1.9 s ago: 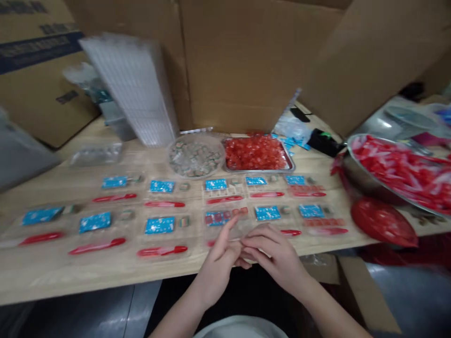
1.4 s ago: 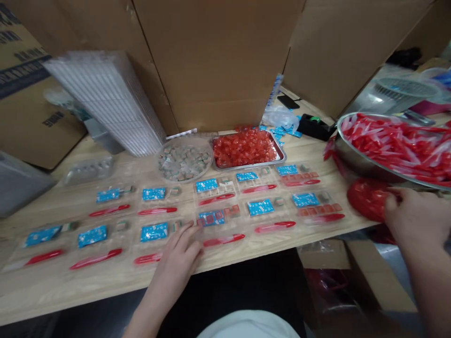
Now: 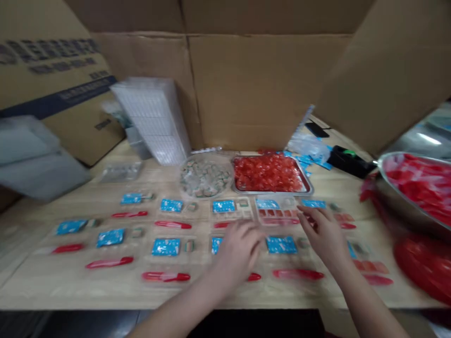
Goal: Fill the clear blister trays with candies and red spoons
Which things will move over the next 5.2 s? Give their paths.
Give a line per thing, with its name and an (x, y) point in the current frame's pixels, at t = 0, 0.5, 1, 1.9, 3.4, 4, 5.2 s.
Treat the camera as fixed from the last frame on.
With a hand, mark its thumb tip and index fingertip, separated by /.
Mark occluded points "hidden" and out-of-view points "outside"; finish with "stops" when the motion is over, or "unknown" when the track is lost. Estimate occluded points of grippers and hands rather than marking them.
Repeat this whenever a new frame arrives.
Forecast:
clear five-slot insert tray: hidden (184, 182) (214, 229) (230, 227) (231, 258) (232, 248) (232, 259)
red wrapped candy: hidden hidden hidden (241, 221) (250, 254) (247, 244) hidden
left hand: (257, 243)/(267, 239) (208, 267)/(217, 263) (196, 236)/(199, 223) (232, 238)/(233, 227) (231, 303)/(234, 286) (223, 287)/(232, 285) (223, 288)/(232, 287)
right hand: (296, 214)/(294, 208) (196, 191)/(182, 186) (217, 233)/(215, 232) (247, 218)/(241, 221) (254, 252)/(248, 251) (252, 237)/(249, 235) (241, 252)/(234, 250)

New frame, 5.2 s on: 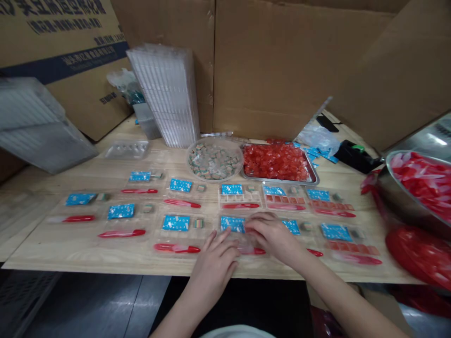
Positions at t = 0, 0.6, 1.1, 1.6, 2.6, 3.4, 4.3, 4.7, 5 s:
clear five-slot insert tray: (243, 237) (244, 228) (245, 230) (249, 229) (241, 238) (244, 228) (243, 231) (241, 231) (230, 240)
red wrapped candy: hidden (260, 226) (264, 228) (269, 230) hidden (259, 226) (260, 231) (256, 230) (253, 228)
red wrapped candy: (248, 228) (250, 227) (254, 231) (259, 236) hidden (250, 227) (250, 231) (247, 229) (244, 228)
red wrapped candy: hidden (268, 176) (249, 225) (250, 222) (242, 229) (241, 228) (241, 231) (239, 230) (237, 229)
red wrapped candy: hidden hidden hidden hidden hidden (264, 176) (231, 232) (229, 231) (227, 230)
red wrapped candy: hidden hidden hidden hidden hidden hidden (275, 172) (254, 198) (228, 233)
left hand: (234, 261)/(243, 260) (234, 257)/(245, 248) (250, 226)/(250, 221) (250, 228)/(248, 217) (233, 266)/(242, 264) (232, 261)/(240, 265) (231, 261)/(239, 266) (230, 257)/(238, 255) (225, 238)/(225, 236)
right hand: (252, 231)/(245, 228) (266, 181)/(265, 179) (256, 229)/(260, 240) unknown

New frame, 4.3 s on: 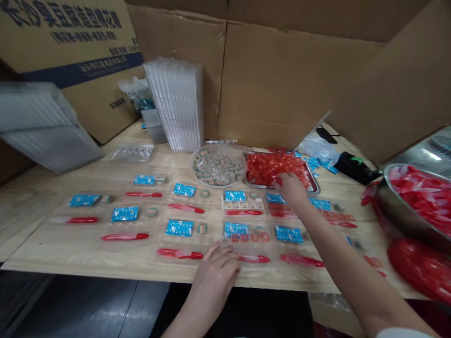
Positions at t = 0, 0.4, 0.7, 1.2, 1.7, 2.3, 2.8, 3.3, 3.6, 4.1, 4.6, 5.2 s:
clear five-slot insert tray: (247, 238) (245, 237) (235, 246) (240, 237) (232, 231) (256, 256) (314, 251) (315, 251) (303, 249) stops
clear five-slot insert tray: hidden hidden hidden hidden hidden hidden hidden hidden hidden (238, 169) (245, 228) (243, 240)
red wrapped candy: (265, 238) (263, 237) (260, 234) (257, 230) (252, 225) (294, 240) (325, 251) (325, 253) (324, 253) stops
red wrapped candy: (255, 238) (253, 236) (251, 235) (247, 232) (243, 228) (283, 240) (314, 249) stops
red wrapped candy: (245, 238) (243, 237) (241, 236) (238, 234) (234, 232) (273, 241) (303, 248) (303, 250) hidden hidden hidden (301, 249)
red wrapped candy: (235, 238) (234, 237) (232, 236) (228, 235) (225, 233) (261, 240) (289, 246) (289, 249) hidden hidden hidden (291, 247)
red wrapped candy: (278, 180) (259, 205) (235, 237) (225, 236) (215, 234) (250, 240) (277, 244) hidden hidden hidden hidden (281, 246)
left hand: (235, 268)/(242, 274) (234, 264)/(242, 262) (231, 244)/(230, 242) (218, 270)/(224, 271) (213, 267)/(222, 268) (223, 259)/(218, 240) (289, 234)/(291, 220) (285, 267)/(297, 254) (265, 266)/(273, 252) (232, 251)/(239, 246) (236, 223)/(220, 205) (238, 257)/(245, 250)
right hand: (275, 183)/(273, 181) (262, 207)/(258, 201) (238, 244)/(232, 235) (226, 237)/(223, 238) (278, 230)/(268, 213) (285, 253)/(275, 242) (336, 254)/(328, 245) (345, 259)/(336, 246) (280, 214)/(273, 209) (250, 179)/(237, 176) (275, 226)/(268, 223) (296, 170)/(296, 167)

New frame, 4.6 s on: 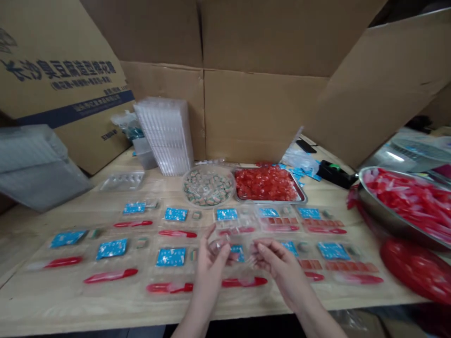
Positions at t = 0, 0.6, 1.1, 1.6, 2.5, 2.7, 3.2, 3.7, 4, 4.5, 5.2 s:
clear five-slot insert tray: (236, 249) (237, 262) (241, 242) (244, 261) (239, 262) (239, 255) (239, 254) (237, 257) (238, 260) (239, 254) (239, 251)
red wrapped candy: hidden (284, 184) (245, 241) (250, 258) (252, 254) (254, 254) (253, 251) stops
red wrapped candy: hidden hidden hidden hidden hidden hidden (262, 205) (246, 247) (245, 252) (244, 253) (244, 250)
left hand: (226, 244)/(211, 227) (233, 283)/(240, 273) (246, 245)/(238, 236) (247, 258)/(242, 257) (241, 292)/(249, 283) (239, 289)/(248, 282) (240, 289)/(248, 281) (240, 288)/(248, 283) (240, 289)/(249, 283) (238, 287)/(248, 283) (235, 276)/(245, 269)
right hand: (264, 243)/(258, 240) (280, 183)/(279, 180) (253, 249)/(250, 218) (253, 265)/(247, 249) (252, 254)/(252, 257) (261, 231)/(258, 230) (261, 210)/(258, 214) (246, 240)/(244, 246) (245, 253)/(244, 255) (255, 218)/(251, 214) (267, 199)/(264, 202)

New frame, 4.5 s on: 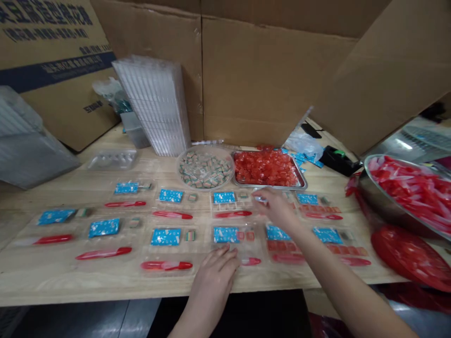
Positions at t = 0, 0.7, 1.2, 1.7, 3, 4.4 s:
clear five-slot insert tray: (235, 237) (235, 234) (238, 237) (238, 235) (236, 235) (235, 246)
red wrapped candy: hidden (265, 189) (433, 263) hidden hidden hidden
red wrapped candy: hidden hidden hidden hidden (288, 167) (230, 232)
left hand: (233, 267)/(243, 263) (231, 258)/(241, 251) (234, 269)/(242, 261) (234, 270)/(242, 263) (230, 269)/(240, 262) (225, 270)/(235, 266)
right hand: (254, 202)/(250, 198) (268, 183)/(264, 186) (425, 254)/(418, 251) (298, 184)/(298, 177) (282, 166)/(280, 166) (234, 235)/(228, 234)

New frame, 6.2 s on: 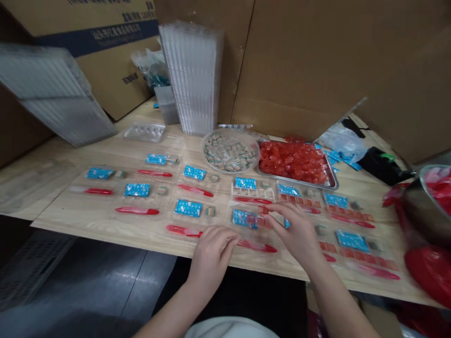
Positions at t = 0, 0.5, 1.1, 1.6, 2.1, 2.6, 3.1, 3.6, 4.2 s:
clear five-slot insert tray: (252, 222) (251, 220) (255, 219) (245, 234) (246, 226) (252, 220) (257, 232) (260, 228) (257, 235)
red wrapped candy: (271, 224) (268, 222) (271, 220) (270, 221) (270, 222) (269, 223) (280, 237) (279, 231) (275, 238)
red wrapped candy: hidden (259, 220) (261, 218) (261, 219) (260, 220) (259, 221) (268, 234) (268, 230) (265, 235)
red wrapped candy: hidden (249, 219) hidden hidden hidden (249, 220) (256, 232) stops
red wrapped candy: (243, 219) (239, 218) hidden hidden hidden (238, 218) (249, 230) hidden hidden
red wrapped candy: hidden hidden (263, 193) (241, 234) (232, 219) (228, 216) (235, 228) hidden hidden
left hand: (237, 239)/(241, 236) (237, 244)/(241, 246) (241, 221)/(246, 217) (240, 232)/(236, 236) (229, 246)/(233, 243) (230, 239)/(235, 244) (241, 203)/(240, 202) (254, 252)/(261, 228) (246, 253)/(258, 237)
right hand: (261, 216)/(259, 212) (262, 201)/(259, 196) (264, 192)/(263, 185) (246, 236)/(243, 226) (236, 217)/(231, 215) (298, 235)/(285, 213) (286, 236)/(284, 224) (293, 243)/(285, 233) (275, 207)/(268, 204)

